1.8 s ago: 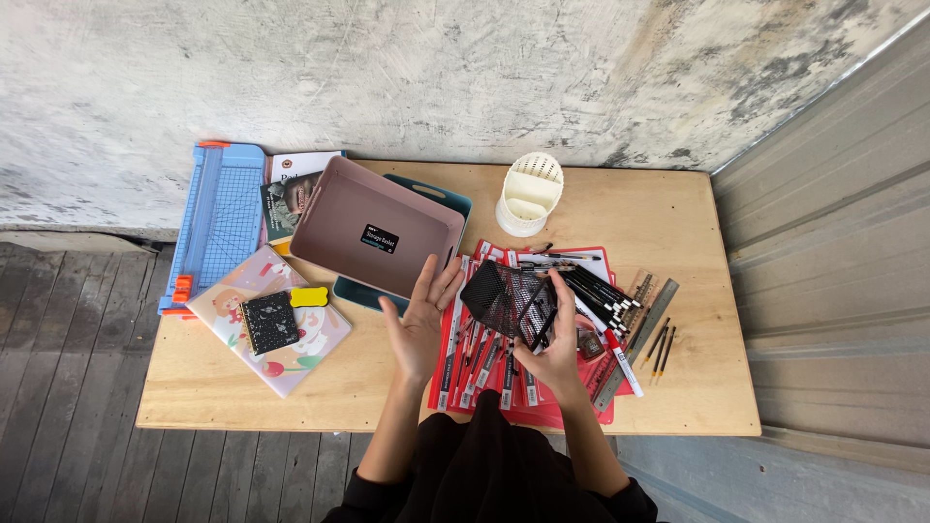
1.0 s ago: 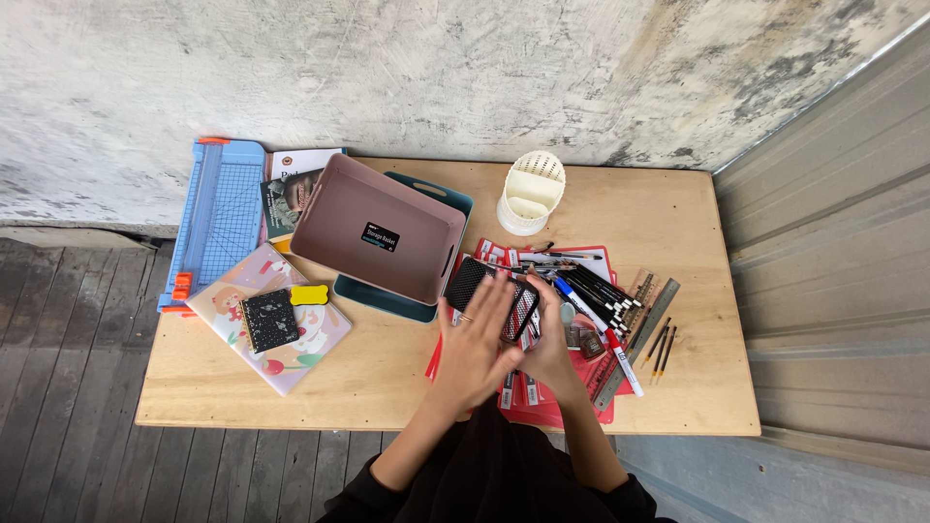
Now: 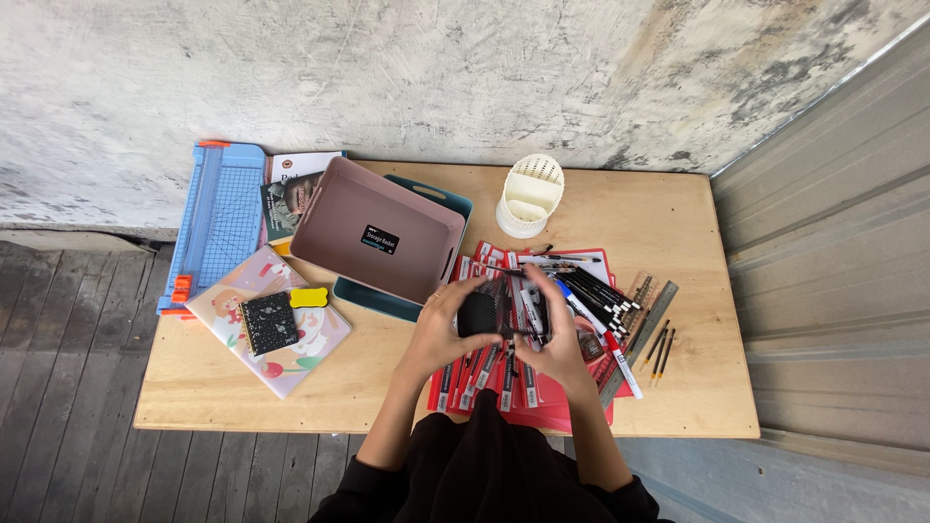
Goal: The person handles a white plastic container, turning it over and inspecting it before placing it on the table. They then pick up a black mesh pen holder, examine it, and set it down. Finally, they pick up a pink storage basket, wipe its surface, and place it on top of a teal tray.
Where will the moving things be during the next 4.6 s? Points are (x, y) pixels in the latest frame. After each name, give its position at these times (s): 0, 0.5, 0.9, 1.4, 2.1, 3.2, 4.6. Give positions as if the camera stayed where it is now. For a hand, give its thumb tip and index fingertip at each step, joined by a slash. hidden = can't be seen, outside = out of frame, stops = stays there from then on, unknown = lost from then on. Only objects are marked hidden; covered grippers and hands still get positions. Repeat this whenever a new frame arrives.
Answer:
black mesh pen holder: (501, 308) (512, 299) (513, 305) (509, 303) (475, 306) (511, 303) (510, 293)
left hand: (500, 345)/(483, 276) (513, 340)/(498, 273) (508, 299)/(492, 249) (526, 315)/(513, 263) (551, 337)/(535, 280) (548, 385)/(511, 324) (496, 325)/(510, 321)
right hand: (516, 337)/(531, 271) (493, 329)/(528, 278) (490, 333)/(521, 279) (489, 331)/(516, 280) (498, 330)/(514, 298) (510, 326)/(519, 301) (507, 327)/(529, 268)

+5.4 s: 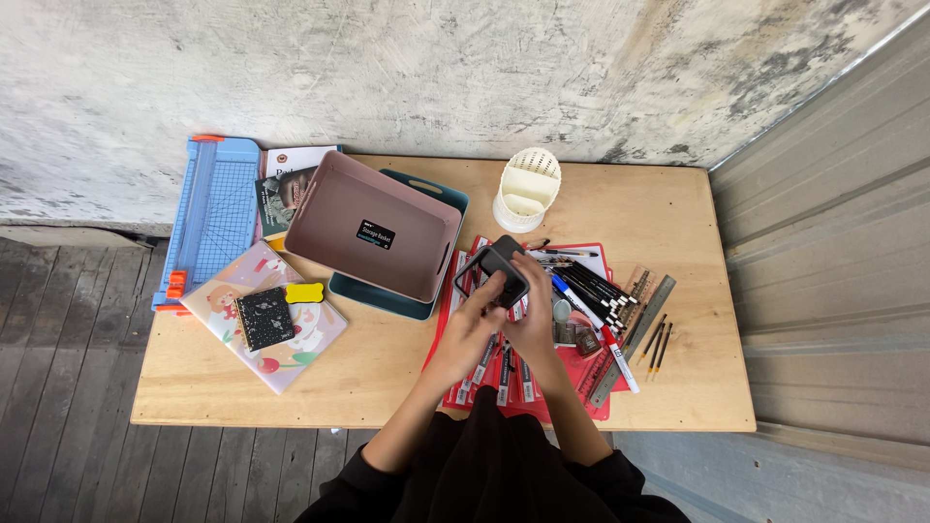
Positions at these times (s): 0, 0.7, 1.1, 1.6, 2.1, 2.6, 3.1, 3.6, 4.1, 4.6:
black mesh pen holder: (493, 273) (517, 273) (518, 276) (514, 290) (528, 279) (518, 296) (524, 301) (561, 322) (595, 305) (608, 244)
left hand: (499, 309)/(499, 275) (533, 338)/(517, 281) (527, 320)/(496, 263) (497, 296)/(482, 251) (549, 340)/(529, 282) (502, 312)/(480, 261) (515, 328)/(509, 275) (523, 322)/(526, 266) (571, 315)/(570, 297) (562, 247)/(548, 215)
right hand: (494, 306)/(513, 263) (526, 287)/(534, 262) (517, 287)/(529, 268) (523, 297)/(540, 268) (537, 293)/(543, 273) (538, 296)/(522, 279) (556, 285)/(524, 279) (600, 288)/(541, 283) (654, 287)/(634, 275) (609, 262)/(644, 225)

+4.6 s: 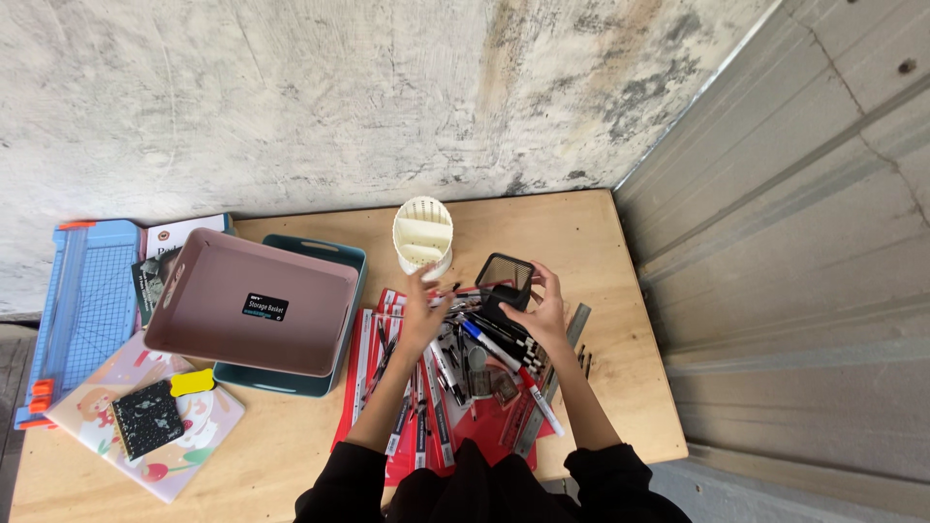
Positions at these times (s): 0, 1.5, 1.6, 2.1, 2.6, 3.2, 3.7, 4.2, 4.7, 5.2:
black mesh pen holder: (503, 285) (511, 245) stops
white plastic organizer cup: (423, 237) (450, 236) stops
left hand: (452, 295)/(433, 264) (446, 264)/(420, 236) (446, 264)/(421, 236) (431, 278)/(412, 269) (394, 322)/(434, 301) (384, 396)/(356, 369) (397, 391)/(376, 363) (422, 388)/(400, 360) (423, 387)/(387, 355) (410, 376)/(382, 351)
right hand: (502, 304)/(531, 262) (511, 262)/(534, 220) (511, 262)/(535, 220) (489, 265)/(537, 228) (443, 332)/(444, 301) (502, 344)/(540, 317) (487, 356)/(517, 325) (510, 355)/(538, 325) (556, 350)/(585, 332) (584, 372)/(602, 370)

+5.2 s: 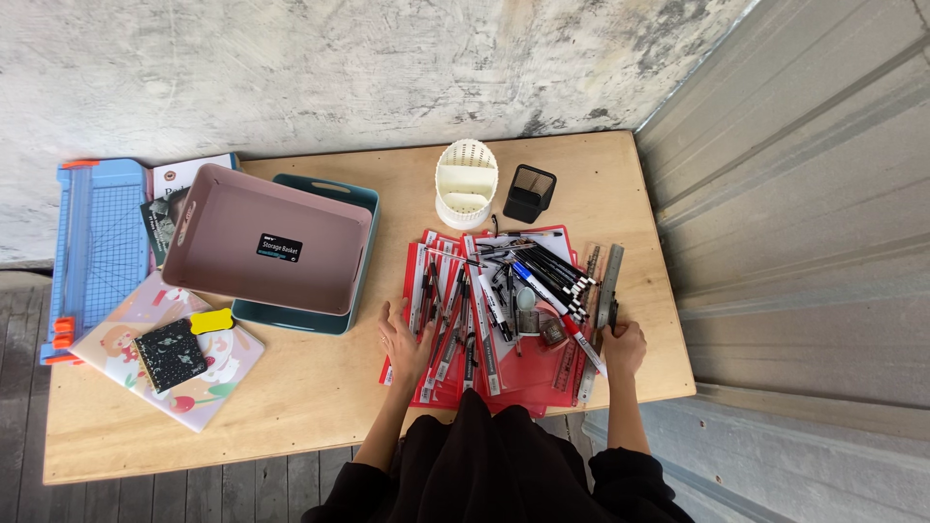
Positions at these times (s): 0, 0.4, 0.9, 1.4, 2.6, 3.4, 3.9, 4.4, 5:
pink storage basket: (269, 238) (269, 238) (269, 238) (269, 238) (231, 238) (322, 300) (371, 281) (383, 253) (382, 252)
bunch of thin black and yellow pencils: (613, 315) (615, 308) (619, 310) (493, 271) hidden hidden hidden hidden hidden
left hand: (431, 324)/(402, 300) (461, 314)/(444, 288) (439, 320)/(427, 301) (406, 329)/(391, 311) (202, 290)/(160, 283) (346, 250)/(289, 226) (356, 247)/(304, 220) (481, 366)/(458, 308) (410, 335)/(360, 304)
right hand: (603, 320)/(620, 318) (602, 320)/(619, 317) (611, 314)/(622, 309) (490, 276)/(499, 262) (340, 296)/(355, 272) (412, 288)/(421, 265) (467, 281)/(460, 265) (473, 277)/(473, 250) (475, 275)/(473, 251)

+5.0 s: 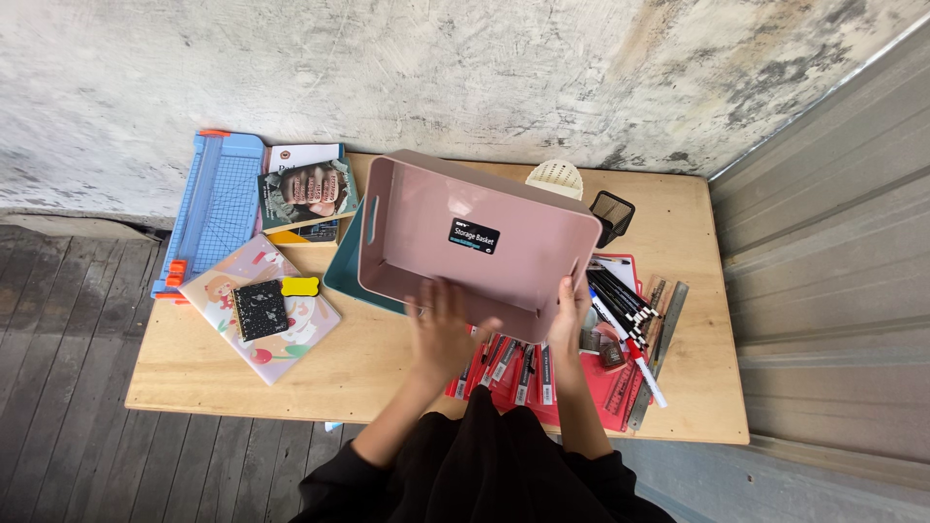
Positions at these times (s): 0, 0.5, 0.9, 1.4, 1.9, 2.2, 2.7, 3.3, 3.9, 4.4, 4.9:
pink storage basket: (478, 244) (479, 249) (473, 245) (482, 246) (476, 248) (481, 254) (491, 263) (504, 265) (495, 258) (480, 256) (479, 259)
left hand: (498, 323)/(453, 288) (467, 321)/(442, 288) (537, 360)/(501, 309) (444, 300)/(420, 275) (538, 365)/(519, 327) (483, 327)/(463, 298) (539, 256)/(487, 215) (572, 281)/(559, 243) (541, 306)/(530, 260) (540, 352)/(525, 302) (559, 392)/(533, 339)
right hand: (567, 278)/(564, 257) (568, 280)/(565, 257) (558, 279)/(558, 257) (568, 280)/(563, 260) (564, 279)/(556, 263) (572, 284)/(565, 267) (586, 291)/(578, 274) (596, 300)/(588, 284) (580, 289)/(583, 262) (558, 295)/(567, 264) (554, 301)/(565, 268)

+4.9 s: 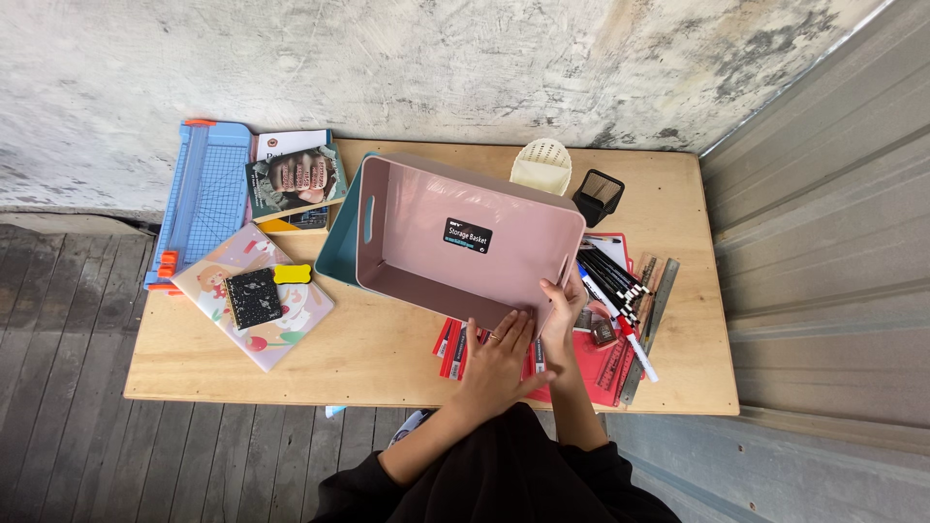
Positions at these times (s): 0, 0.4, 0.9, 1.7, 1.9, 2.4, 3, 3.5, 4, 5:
pink storage basket: (469, 244) (473, 244) (474, 243) (481, 244) (475, 243) (448, 251) (469, 247) (457, 247) (472, 268) (464, 232)
left hand: (552, 374)/(526, 322) (457, 316)/(439, 287) (462, 302)/(438, 251) (388, 252)/(370, 222) (371, 236)/(341, 200) (569, 302)/(535, 236) (451, 236)/(402, 198) (560, 291)/(549, 233) (402, 228)/(375, 206) (378, 282)/(367, 267)
right hand: (546, 284)/(555, 251) (546, 288)/(559, 251) (549, 290)/(563, 250) (578, 255)/(580, 237) (569, 257)/(579, 237) (537, 264)/(545, 238) (549, 265)/(572, 241) (550, 274)/(562, 245) (557, 280)/(571, 247) (571, 266)/(565, 235)

